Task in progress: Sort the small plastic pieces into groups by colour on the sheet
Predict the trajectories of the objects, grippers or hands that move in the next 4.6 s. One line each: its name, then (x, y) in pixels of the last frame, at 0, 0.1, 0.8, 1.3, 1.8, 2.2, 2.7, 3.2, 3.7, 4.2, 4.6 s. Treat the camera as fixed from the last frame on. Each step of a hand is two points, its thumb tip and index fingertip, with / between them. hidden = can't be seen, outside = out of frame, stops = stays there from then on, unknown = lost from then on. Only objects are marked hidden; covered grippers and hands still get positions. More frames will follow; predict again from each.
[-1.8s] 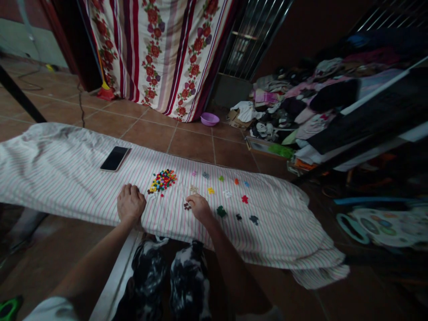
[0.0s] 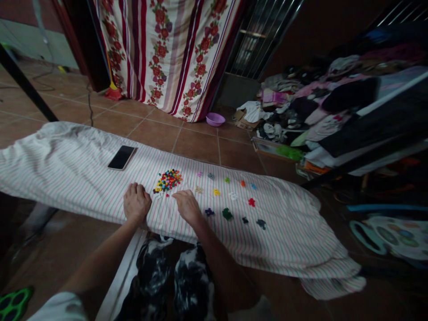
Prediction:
small brown plastic piece: hidden hidden (164, 189) (164, 188) (189, 198) (192, 207) (193, 208) hidden hidden hidden hidden
right hand: (177, 198)/(171, 198) (174, 197)/(168, 197) (165, 190)/(164, 190) (166, 191)/(166, 190) (193, 200)/(189, 198) (197, 208)/(192, 207) (197, 209)/(192, 204) (173, 201)/(167, 198) (162, 191)/(158, 192) stops

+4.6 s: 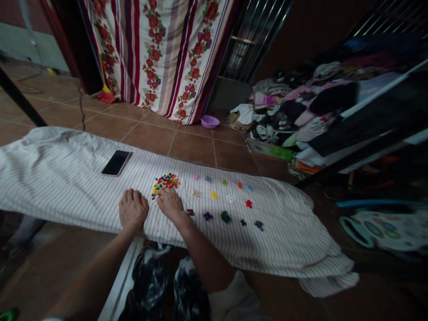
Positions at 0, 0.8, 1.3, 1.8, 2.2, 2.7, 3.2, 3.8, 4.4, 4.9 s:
small white plastic piece: (158, 195) (222, 191) (233, 197) (229, 197) hidden hidden hidden hidden hidden hidden
small white plastic piece: hidden hidden hidden hidden hidden (158, 202) (158, 200) (171, 202) (234, 197) (232, 197)
right hand: (159, 197)/(156, 195) (224, 194)/(221, 193) (236, 199)/(233, 198) (234, 197)/(231, 193) (203, 193)/(199, 192) (161, 206)/(155, 201) (160, 203)/(157, 202) (175, 206)/(169, 201) (238, 200)/(232, 194) (237, 202)/(230, 193)

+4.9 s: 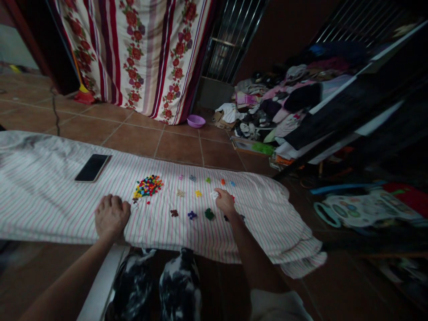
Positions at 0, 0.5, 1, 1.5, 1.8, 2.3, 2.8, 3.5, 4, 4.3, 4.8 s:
small white plastic piece: hidden hidden hidden (135, 209) (135, 208) (140, 208) (178, 199) (219, 194) (216, 195) hidden hidden
right hand: (221, 198)/(214, 190) (221, 197)/(215, 190) (209, 190)/(204, 185) (145, 209)/(142, 205) (136, 209)/(138, 207) (141, 212)/(140, 208) (181, 204)/(177, 200) (222, 196)/(217, 193) (222, 199)/(215, 192) (220, 192)/(213, 187) (162, 198)/(156, 196)

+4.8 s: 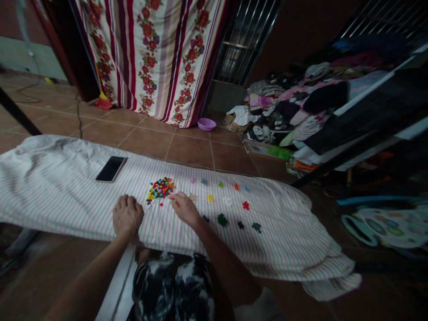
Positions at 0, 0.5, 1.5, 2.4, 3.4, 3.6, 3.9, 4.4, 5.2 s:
small orange plastic piece: hidden (171, 186) (235, 186) (237, 187) (235, 187) (234, 187) (234, 187) hidden hidden
right hand: (174, 202)/(169, 199) (173, 189)/(170, 185) (237, 188)/(234, 187) (238, 190)/(234, 188) (237, 190)/(235, 184) (237, 191)/(236, 184) (238, 184)/(235, 178) (181, 186)/(176, 185) (178, 187)/(173, 186)

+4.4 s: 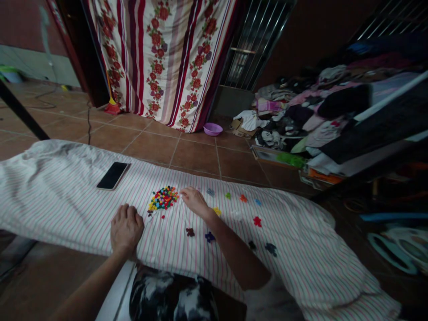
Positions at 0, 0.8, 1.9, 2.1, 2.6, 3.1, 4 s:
small orange plastic piece: (178, 196) (177, 195) (245, 198) (245, 199) (250, 198) (245, 200) (243, 200)
right hand: (185, 196)/(179, 195) (181, 197)/(177, 195) (247, 201)/(243, 196) (249, 201)/(244, 196) (251, 200)/(249, 196) (247, 206)/(243, 202) (243, 202)/(240, 198)

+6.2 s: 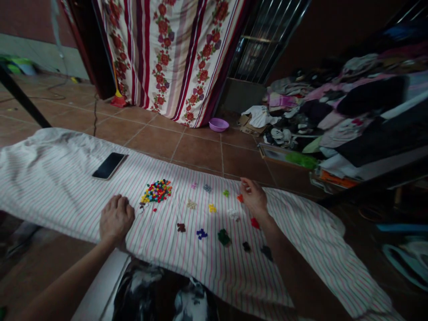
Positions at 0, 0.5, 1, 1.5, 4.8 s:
small orange plastic piece: hidden (170, 188) (170, 186) (171, 187) (248, 197)
right hand: (242, 186)/(239, 180) (182, 187)/(176, 185) (173, 188)/(168, 186) (172, 187)/(171, 187) (251, 198)/(245, 194)

